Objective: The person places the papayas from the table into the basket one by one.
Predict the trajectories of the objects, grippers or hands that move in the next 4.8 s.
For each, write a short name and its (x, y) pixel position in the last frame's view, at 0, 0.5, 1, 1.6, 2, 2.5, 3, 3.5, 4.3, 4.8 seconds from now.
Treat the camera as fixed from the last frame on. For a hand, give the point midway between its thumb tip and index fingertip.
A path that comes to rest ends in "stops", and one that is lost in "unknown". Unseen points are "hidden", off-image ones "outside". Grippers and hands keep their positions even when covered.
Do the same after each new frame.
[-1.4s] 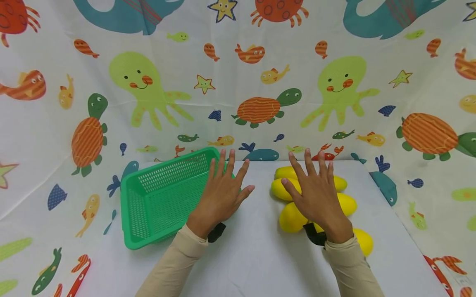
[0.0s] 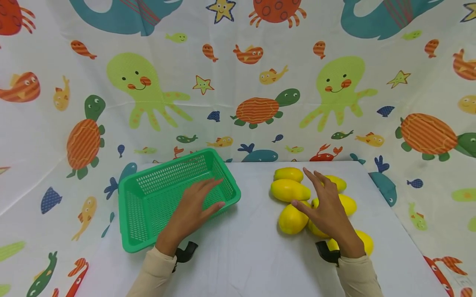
green plastic basket: (178, 199) (178, 199) (178, 199) (178, 199) (180, 198) (181, 202) (183, 206) (185, 208) (191, 214) (195, 216)
large yellow papaya: (295, 218) (295, 218) (295, 218) (295, 218) (295, 218) (291, 217) (287, 220) (287, 217) (281, 201) (267, 193)
left hand: (219, 193) (211, 201) (206, 209) (203, 215) (203, 217) (204, 220) (207, 225) (210, 229) (216, 237) (220, 242)
right hand: (295, 186) (293, 196) (290, 207) (289, 218) (289, 219) (287, 218) (282, 221) (283, 219) (278, 202) (264, 194)

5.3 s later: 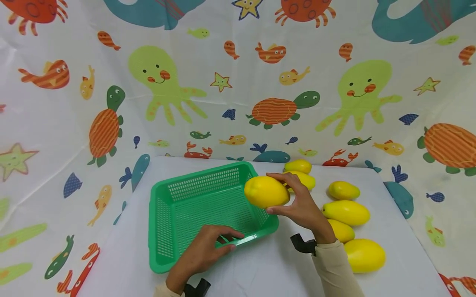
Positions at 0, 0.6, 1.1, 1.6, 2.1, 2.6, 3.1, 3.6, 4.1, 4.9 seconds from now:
large yellow papaya: (267, 192) (254, 193) (247, 194) (238, 197) (228, 201) (220, 203) (213, 208) (206, 215) (201, 223) (197, 234)
left hand: (235, 245) (236, 243) (210, 229) (180, 217) (160, 211) (151, 212) stops
right hand: (263, 192) (250, 193) (242, 194) (233, 197) (223, 201) (214, 204) (207, 209) (200, 217) (195, 224) (188, 234)

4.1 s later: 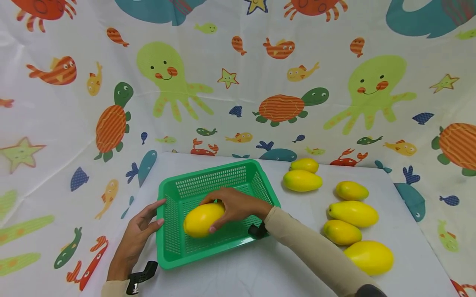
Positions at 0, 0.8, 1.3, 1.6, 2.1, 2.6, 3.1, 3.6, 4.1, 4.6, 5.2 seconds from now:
large yellow papaya: (205, 220) (201, 231) (200, 233) (199, 235) stops
right hand: (199, 221) (193, 231) (191, 233) (190, 235) (189, 237) (187, 238) (187, 235) (190, 224) (208, 197) (235, 173) (266, 164)

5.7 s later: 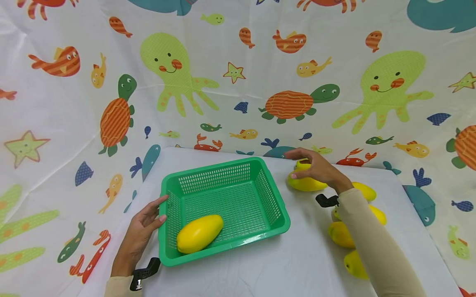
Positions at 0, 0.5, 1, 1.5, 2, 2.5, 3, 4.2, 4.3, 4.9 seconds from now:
large yellow papaya with greenish tip: (308, 181) (308, 181) (308, 181) (305, 183) (303, 187) (302, 183) (300, 175) (271, 178) (267, 180) (251, 191)
right hand: (285, 166) (296, 170) (300, 173) (297, 179) (294, 185) (294, 181) (292, 173) (264, 177) (260, 179) (244, 191)

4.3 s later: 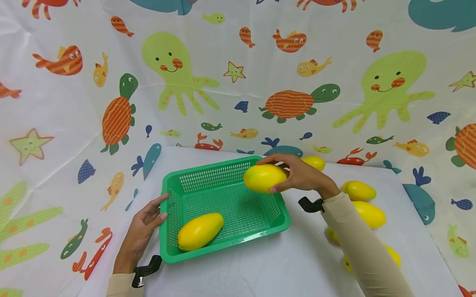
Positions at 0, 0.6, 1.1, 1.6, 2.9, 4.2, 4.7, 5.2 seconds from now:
large yellow papaya with greenish tip: (266, 178) (250, 189) (243, 200) (240, 211) (240, 220) stops
right hand: (260, 178) (244, 190) (236, 201) (230, 212) (228, 222) (247, 180) (264, 164) (283, 156)

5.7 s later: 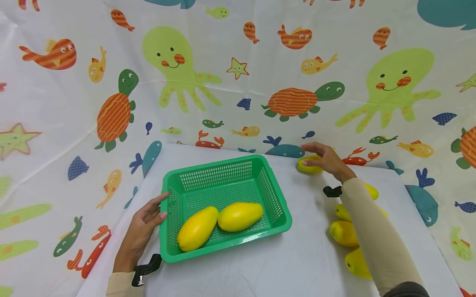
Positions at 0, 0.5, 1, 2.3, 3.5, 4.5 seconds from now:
small yellow papaya: (312, 165) (312, 163) (307, 167) (273, 159) (241, 175) (209, 188)
right hand: (299, 155) (302, 162) (297, 166) (262, 163) (230, 180) (198, 195)

